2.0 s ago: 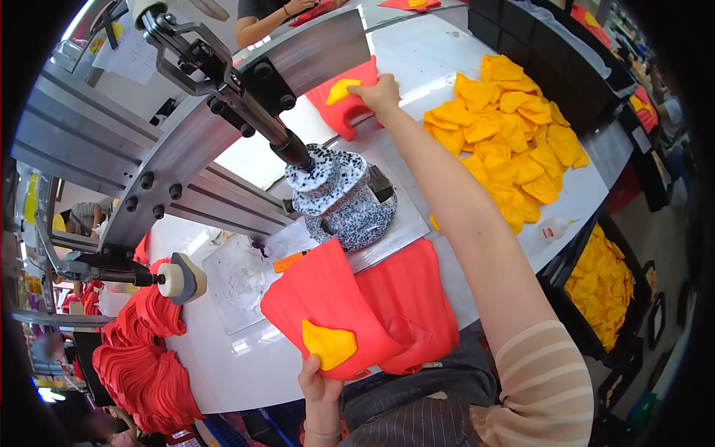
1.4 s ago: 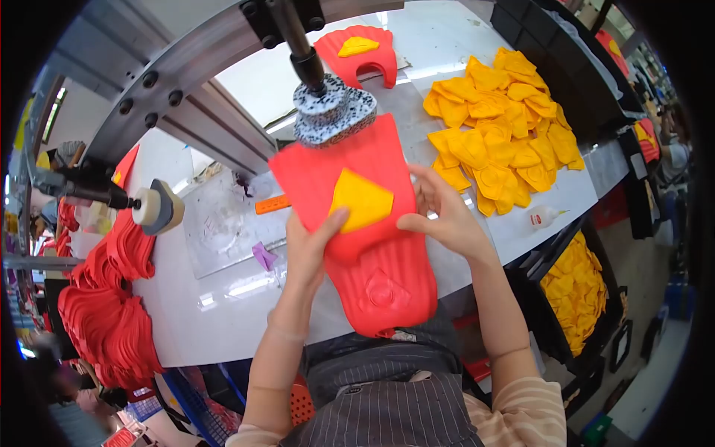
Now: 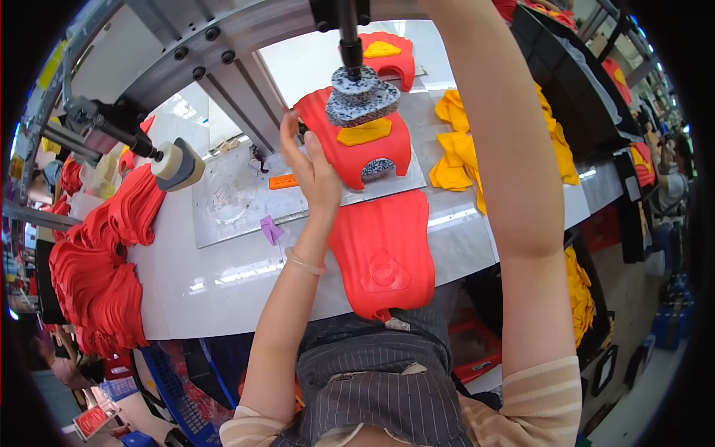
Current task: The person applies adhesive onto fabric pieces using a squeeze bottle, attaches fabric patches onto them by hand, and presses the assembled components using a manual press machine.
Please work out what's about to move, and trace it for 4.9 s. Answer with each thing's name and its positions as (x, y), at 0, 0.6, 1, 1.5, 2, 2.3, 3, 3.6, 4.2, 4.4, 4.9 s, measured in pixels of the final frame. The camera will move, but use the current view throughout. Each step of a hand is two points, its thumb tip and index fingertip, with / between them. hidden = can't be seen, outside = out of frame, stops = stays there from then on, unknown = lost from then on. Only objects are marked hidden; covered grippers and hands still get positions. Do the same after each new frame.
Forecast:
glue squeeze bottle: (534, 221) (534, 221) (534, 221) (534, 221) (536, 221) (508, 225) (449, 284) (499, 252) (536, 220) stops

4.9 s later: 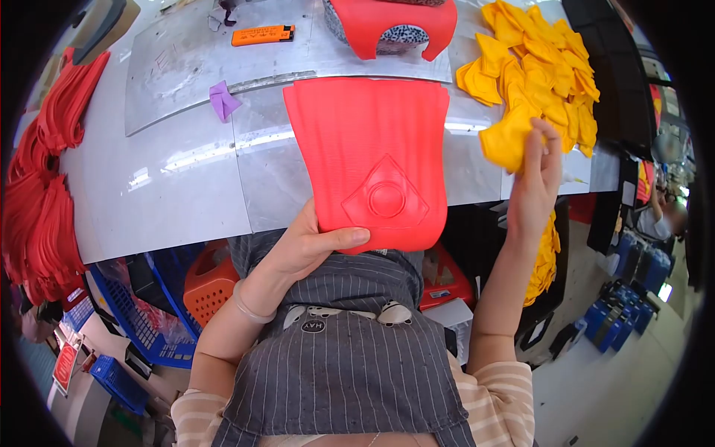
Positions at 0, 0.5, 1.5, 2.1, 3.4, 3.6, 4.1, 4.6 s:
red fabric cape with yellow patch: (397, 18) (397, 18) (397, 18) (397, 18) (397, 18) outside outside outside
red fabric cape: (372, 162) (369, 156) (391, 173) (400, 156) (292, 141) (294, 135) (315, 115) (322, 100)
yellow fabric patch: (508, 139) (394, 203) (417, 226) (437, 219) (278, 183) (285, 177) (317, 161) (344, 136)
left hand: (366, 233)/(373, 185) (379, 245)/(382, 215) (374, 235)/(383, 201) (391, 232)/(395, 206) (252, 201)/(268, 149) (255, 195)/(272, 147) (275, 181)/(292, 132) (297, 153)/(304, 108)
right hand: (529, 133)/(528, 120) (409, 216)/(419, 176) (431, 269)/(450, 197) (430, 240)/(454, 174) outside outside outside outside

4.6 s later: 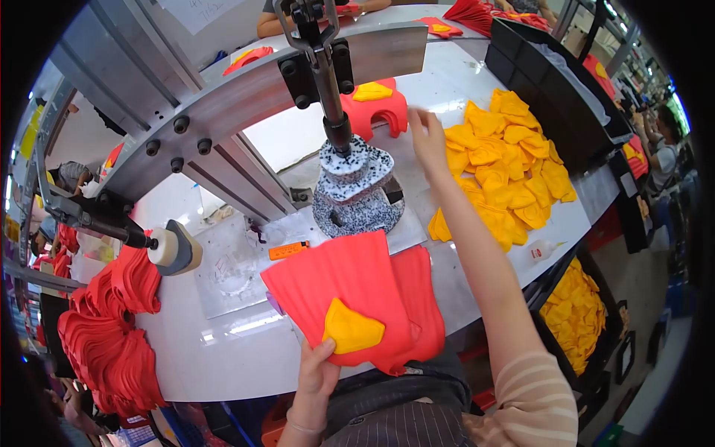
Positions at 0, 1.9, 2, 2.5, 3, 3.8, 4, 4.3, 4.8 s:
red fabric cape: (338, 299) (358, 219) stops
red fabric cape: (418, 304) (418, 304) (418, 304) (418, 304) (418, 304) (397, 317) (387, 318) stops
yellow fabric patch: (351, 329) (357, 212) (357, 212) hidden hidden hidden hidden hidden hidden
glue squeeze bottle: (540, 250) (540, 250) (540, 250) (540, 250) (540, 250) (539, 253) (503, 290) (465, 331) (460, 338)
left hand: (330, 340)/(330, 307) (292, 223)/(278, 192) (291, 208)/(292, 174) (299, 228)/(291, 195) (388, 366)/(348, 339) (402, 359)/(397, 333) (401, 360)/(396, 342) stops

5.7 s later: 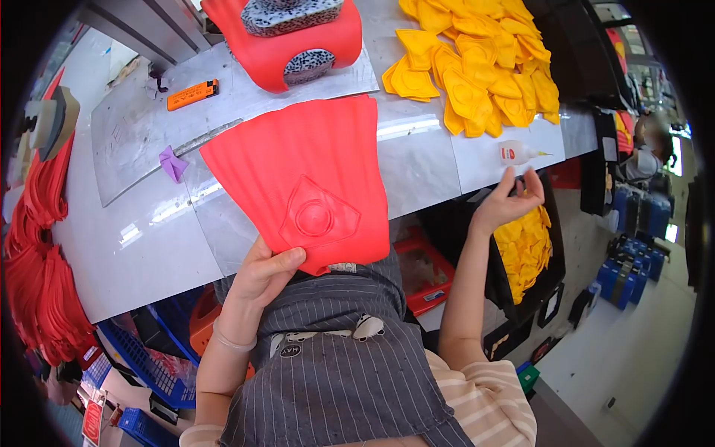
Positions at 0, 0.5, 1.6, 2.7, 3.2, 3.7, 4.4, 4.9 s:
red fabric cape: (307, 181) (292, 202) (275, 194) (268, 195) (267, 196) (311, 180) (284, 194) (173, 226)
yellow fabric patch: hidden hidden (411, 162) (313, 223) (311, 222) (330, 236) (312, 246) (224, 236)
left hand: (297, 253)/(302, 206) (295, 264)/(309, 223) (302, 263)/(304, 237) (305, 263)/(308, 245) (289, 243)/(300, 226) (306, 254)/(310, 226) (294, 266)/(291, 217) (199, 258)/(204, 211)
right hand: (508, 166)/(531, 174) (419, 97)/(428, 69) (419, 172)/(428, 142) (319, 231)/(329, 201) (333, 226)/(359, 177) (344, 255)/(352, 198) (315, 274)/(326, 202) outside

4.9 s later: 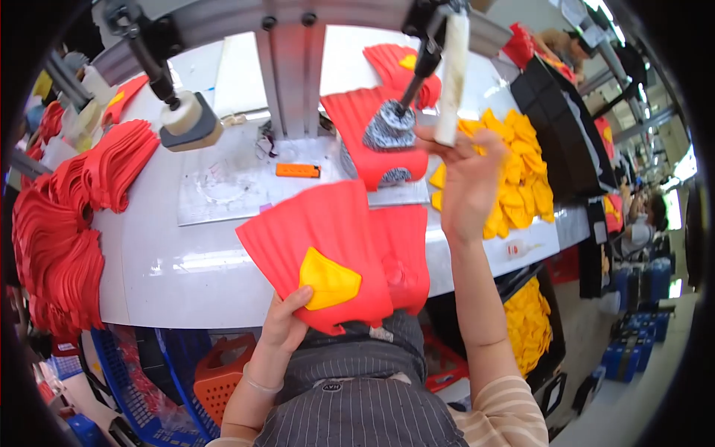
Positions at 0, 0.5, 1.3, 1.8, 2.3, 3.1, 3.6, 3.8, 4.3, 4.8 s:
red fabric cape: (374, 140) (374, 140) (447, 83) (414, 69) (414, 69) (414, 69) (414, 69) (414, 69) hidden hidden
red fabric cape: (318, 255) (323, 259) (332, 244) (337, 224) (390, 153) (385, 147) (384, 158) stops
yellow fabric patch: hidden (385, 138) (458, 78) (436, 61) (436, 61) (436, 61) hidden hidden hidden hidden
yellow fabric patch: (327, 279) (332, 286) (343, 269) (350, 255) (400, 164) (390, 142) hidden hidden hidden hidden
press lever with white handle: (452, 78) hidden hidden hidden hidden hidden (527, 93) (493, 97) hidden hidden
left hand: (308, 289)/(309, 259) (314, 295)/(312, 263) (329, 276)/(323, 247) (338, 261)/(329, 233) (393, 165)/(363, 135) (382, 134)/(339, 112) (368, 114)/(357, 95) (362, 121)/(351, 103) (331, 287)/(326, 265) (353, 328)/(346, 295)
right hand: (503, 152)/(464, 132) outside (473, 95)/(479, 92) (442, 88)/(451, 89) (417, 196)/(438, 152) (510, 86)/(520, 81) (488, 64)/(543, 50) (438, 116)/(464, 98) (430, 245)/(452, 219) (413, 306)/(427, 281)

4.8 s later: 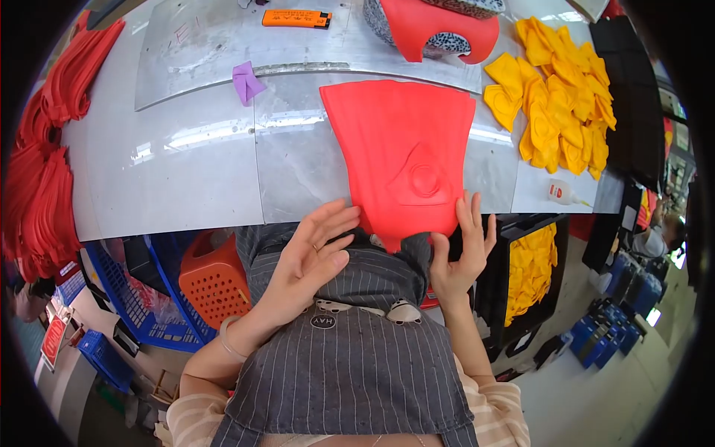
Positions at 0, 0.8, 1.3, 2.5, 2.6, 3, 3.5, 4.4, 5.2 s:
red fabric cape: (400, 160) (423, 156) (408, 156) (409, 154) (409, 153) (406, 161) (393, 164) (393, 153) (395, 157)
yellow fabric patch: (502, 105) (502, 105) (502, 105) (502, 105) (502, 105) (502, 105) (492, 105) (411, 200) (407, 199)
glue squeeze bottle: (560, 192) (562, 196) (527, 211) (555, 204) (562, 200) (561, 194) stops
left hand: (346, 255)/(342, 200) (417, 216)/(414, 179) (410, 214)/(406, 185) (415, 217)/(410, 191) (414, 215)/(410, 188) (395, 209)/(398, 178) (377, 229)/(384, 189) (382, 227)/(389, 203) (388, 206)/(394, 195)
right hand: (432, 228)/(459, 201) (554, 195)/(570, 209) (548, 224)/(524, 195) (551, 204)/(563, 198) (561, 198)/(574, 198) (532, 163)/(542, 154) (490, 133)/(501, 119) (438, 214)/(445, 196) (428, 221)/(461, 199)

